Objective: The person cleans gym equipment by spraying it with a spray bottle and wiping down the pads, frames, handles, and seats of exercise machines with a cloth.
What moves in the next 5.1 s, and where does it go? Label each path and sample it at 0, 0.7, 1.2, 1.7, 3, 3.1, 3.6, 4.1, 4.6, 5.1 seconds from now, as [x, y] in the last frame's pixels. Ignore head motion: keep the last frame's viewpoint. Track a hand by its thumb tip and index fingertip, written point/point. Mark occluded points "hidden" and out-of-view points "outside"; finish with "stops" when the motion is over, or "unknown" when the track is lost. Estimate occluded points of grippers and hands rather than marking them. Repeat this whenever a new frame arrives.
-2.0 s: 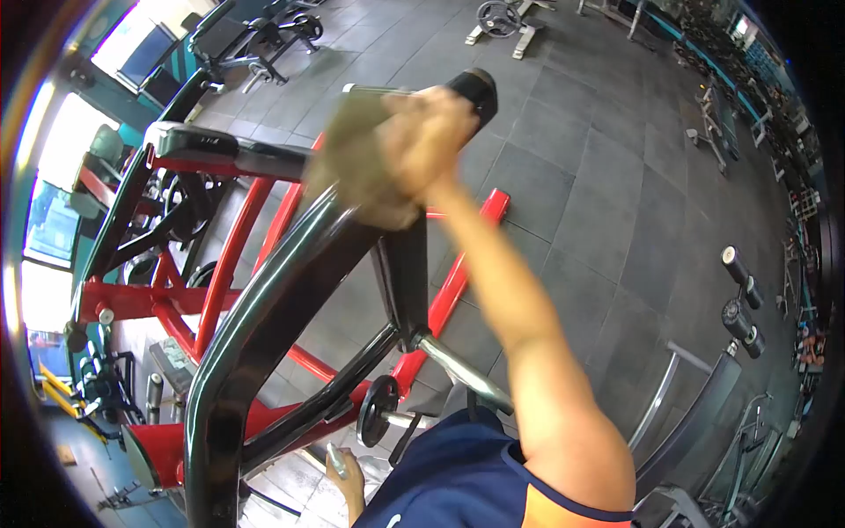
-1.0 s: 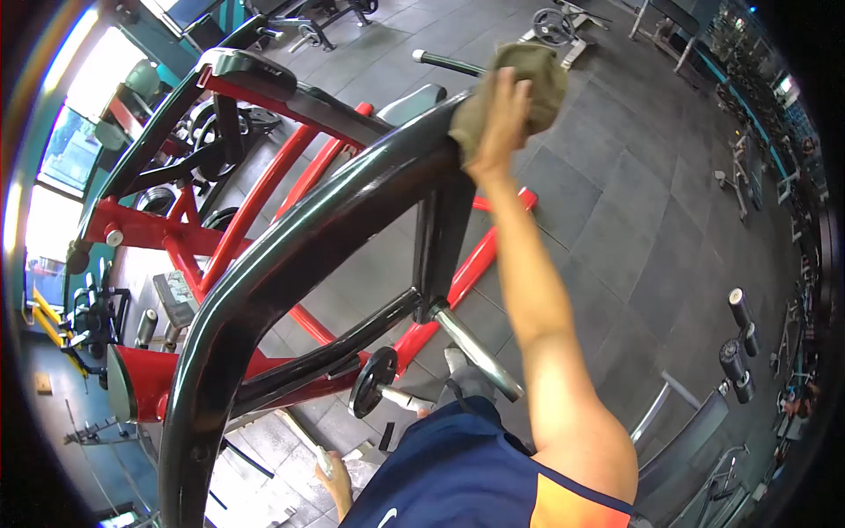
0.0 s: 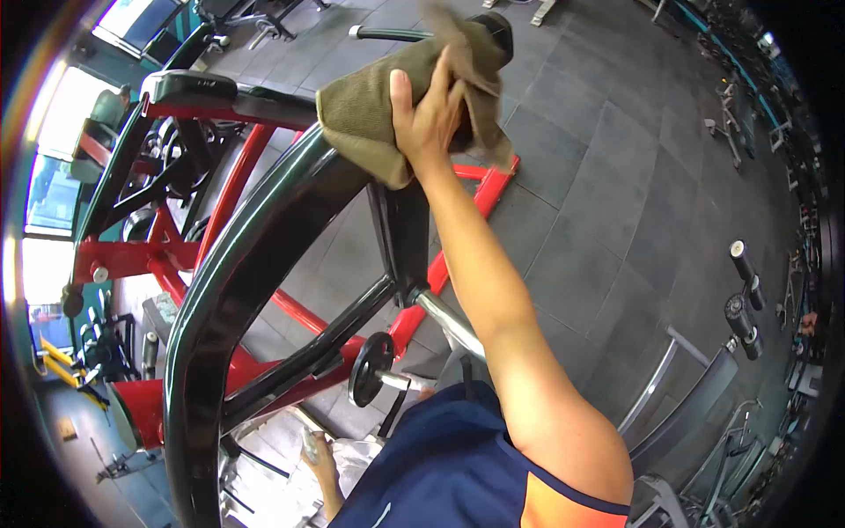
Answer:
olive green cloth: [396, 108] [414, 239] [437, 273] [359, 303] [246, 430] [241, 406] [282, 389] [303, 369] [334, 350] [360, 383]
clear spray bottle: [333, 454] [338, 469] [348, 469] [353, 483] [315, 509] [316, 512] [319, 514] [321, 512] [325, 520] [327, 520]
left hand: [319, 433]/[322, 434] [325, 453]/[320, 451] [327, 456]/[325, 452] [329, 472]/[327, 469] [305, 499]/[306, 499] [306, 502]/[307, 502] [313, 508]/[314, 509] [315, 504]/[312, 502] [323, 513]/[324, 513] [323, 513]/[324, 513]
right hand: [360, 110]/[406, 76] [390, 243]/[427, 212] [399, 270]/[417, 262] [342, 314]/[348, 299] [241, 429]/[237, 407] [233, 408]/[228, 389] [276, 385]/[279, 371] [277, 383]/[278, 364] [327, 353]/[337, 338] [321, 340]/[343, 325]

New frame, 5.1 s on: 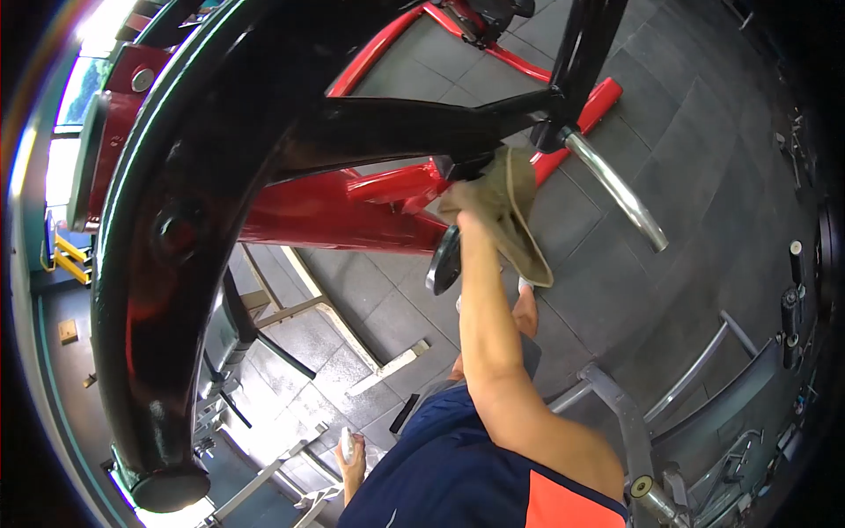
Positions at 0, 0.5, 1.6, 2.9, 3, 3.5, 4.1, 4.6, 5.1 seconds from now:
olive green cloth: [508, 211] [482, 133] [50, 238] [454, 219] [341, 273] [231, 219] [322, 174] [333, 234] [404, 231]
clear spray bottle: [362, 450] [363, 438] [368, 430] [349, 432] [345, 423] [311, 415] [269, 402] stops
left hand: [359, 440]/[360, 440] [361, 429]/[358, 426] [341, 410]/[344, 410] [320, 416]/[319, 414] [313, 403]/[309, 400] [276, 386]/[278, 386] [268, 385]/[270, 389] [269, 389]/[265, 385] [274, 397]/[271, 393]
right hand: [477, 128]/[504, 125] [496, 104]/[495, 98] [56, 275]/[82, 240] [410, 269]/[438, 206] [309, 268]/[311, 236] [241, 244]/[233, 220] [229, 235]/[248, 189] [289, 245]/[319, 225] [389, 221]/[394, 225]

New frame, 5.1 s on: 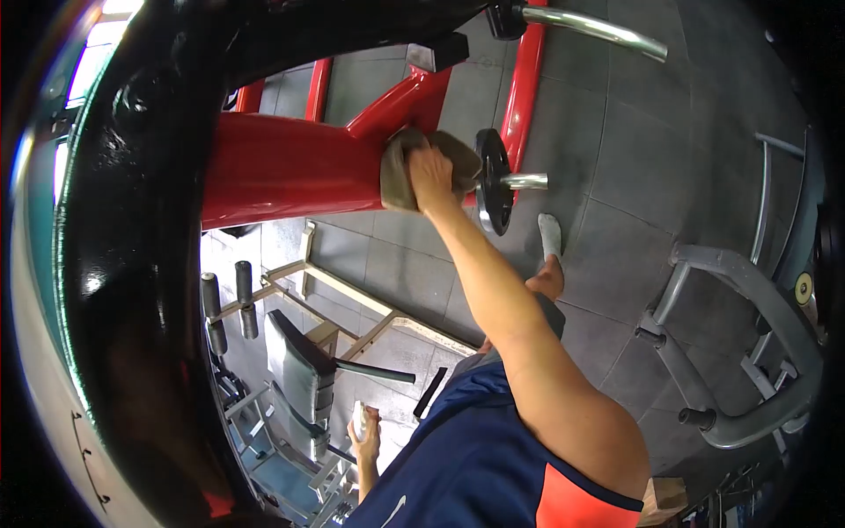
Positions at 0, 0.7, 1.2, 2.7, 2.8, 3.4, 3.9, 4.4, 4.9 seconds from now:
olive green cloth: [425, 165] [446, 176] [371, 129] [76, 181] [60, 195] outside hidden hidden hidden
clear spray bottle: [367, 425] [386, 433] [402, 425] [383, 411] [394, 402] [445, 368] [753, 66] hidden hidden
left hand: [373, 416]/[369, 414] [391, 422]/[384, 417] [372, 408]/[373, 409] [358, 390]/[363, 389] [369, 379]/[374, 381] [446, 335]/[439, 339] unknown
right hand: [405, 162]/[413, 166] [433, 170]/[431, 165] [306, 204]/[315, 155] [47, 187]/[66, 163] unknown

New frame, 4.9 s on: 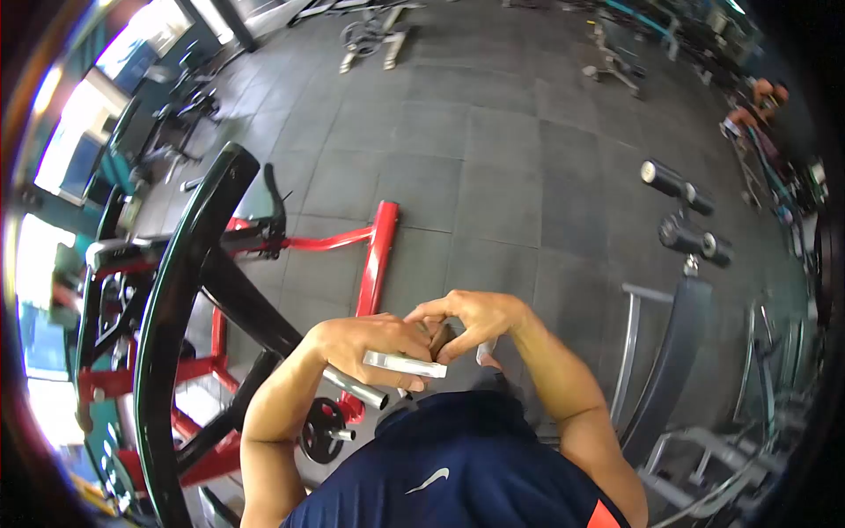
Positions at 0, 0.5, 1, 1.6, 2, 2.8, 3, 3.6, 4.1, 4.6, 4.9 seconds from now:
olive green cloth: [441, 335] [486, 205] [350, 80] [196, 91] [114, 143] [164, 144] [175, 132] [165, 275] [164, 333] [202, 178] [172, 162]
clear spray bottle: [404, 367] [431, 249] [356, 124] [328, 177] [329, 162] [307, 105] [309, 104] [331, 128] [301, 130] [296, 119] [306, 118]
black machine lever arm: [165, 323] [165, 323] [165, 323] [165, 323] [165, 323] [165, 323] [165, 323] [165, 323] [165, 323] [165, 323] [164, 296]
left hand: [420, 389]/[424, 376] [436, 198]/[431, 203] [369, 108]/[367, 113] [310, 168]/[317, 177] [307, 165]/[317, 170] [295, 122]/[305, 121] [300, 121]/[309, 123] [324, 145]/[332, 147] [301, 149]/[308, 146] [294, 134]/[303, 133] [301, 136]/[307, 136]
right hand: [443, 360]/[410, 332] [443, 182]/[440, 207] [352, 50]/[347, 56] [182, 84]/[181, 96] [82, 115]/[76, 127] [129, 154]/[133, 157] [138, 136]/[148, 163] [168, 266]/[151, 285] [149, 330]/[158, 351] [197, 173]/[205, 193] [168, 161]/[164, 175]

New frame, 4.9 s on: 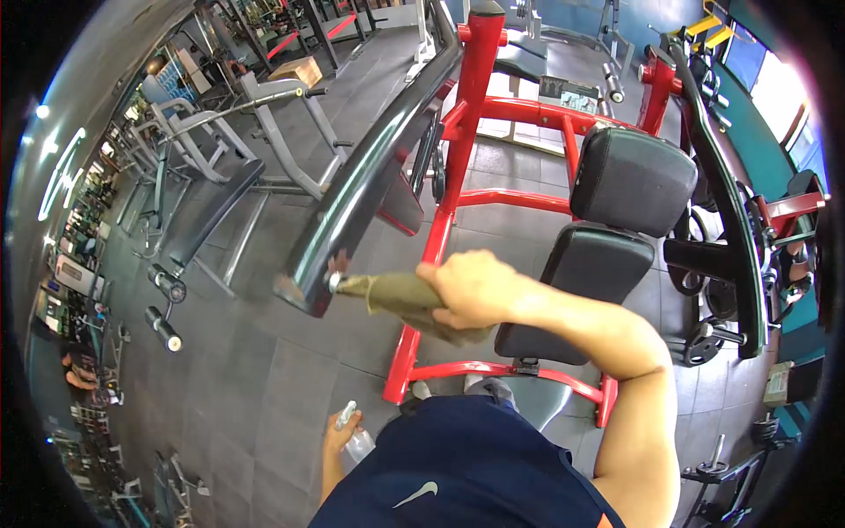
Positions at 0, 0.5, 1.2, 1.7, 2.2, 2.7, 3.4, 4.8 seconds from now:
olive green cloth: [412, 301] [422, 5] outside hidden outside outside [461, 21] [362, 48]
clear spray bottle: [355, 438] [325, 407] [383, 282] [386, 277] [390, 268] [392, 231] [421, 231] [373, 219]
black machine lever arm: [389, 145] [386, 77] outside outside outside outside outside outside
left hand: [359, 413]/[359, 416] [329, 381]/[330, 385] [361, 228]/[367, 221] [353, 226]/[365, 211] [362, 228]/[368, 219] [342, 191]/[356, 165] [343, 194]/[340, 185] [341, 180]/[356, 139]
right hand: [441, 312]/[437, 282] [502, 13]/outside unknown

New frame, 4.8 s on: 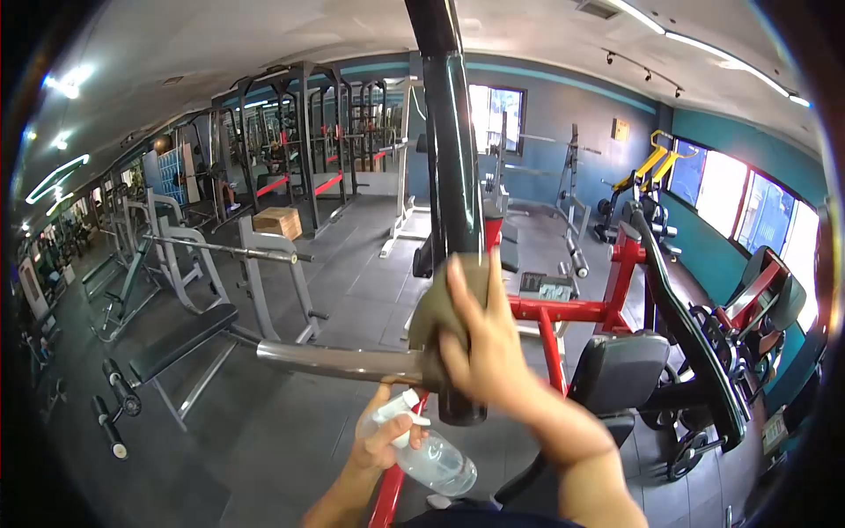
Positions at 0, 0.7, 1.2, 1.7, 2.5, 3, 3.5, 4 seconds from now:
olive green cloth: [446, 310] [453, 153] [482, 260] [466, 216] [474, 234] [491, 265] [446, 101] [454, 218]
clear spray bottle: [430, 455] [438, 447] [456, 438] [432, 439] [450, 426] [465, 415] [438, 450] [396, 483]
black machine lever arm: [452, 145] [451, 235] [434, 157] [397, 106] [364, 107] [439, 160] [456, 205] [399, 270]
left hand: [404, 423]/[404, 375] [401, 414]/[397, 370] [394, 394]/[380, 366] [345, 380]/[322, 378] [324, 372]/[311, 374] [390, 367]/[384, 334] [416, 406]/[413, 371] [399, 449]/[386, 410]
right hand: [452, 329]/[456, 263] [454, 187]/[478, 134] [476, 287]/[487, 251] [467, 224]/[461, 221] [470, 228]/[465, 223] [507, 272]/[488, 262] [451, 123]/[464, 78] [359, 10]/outside

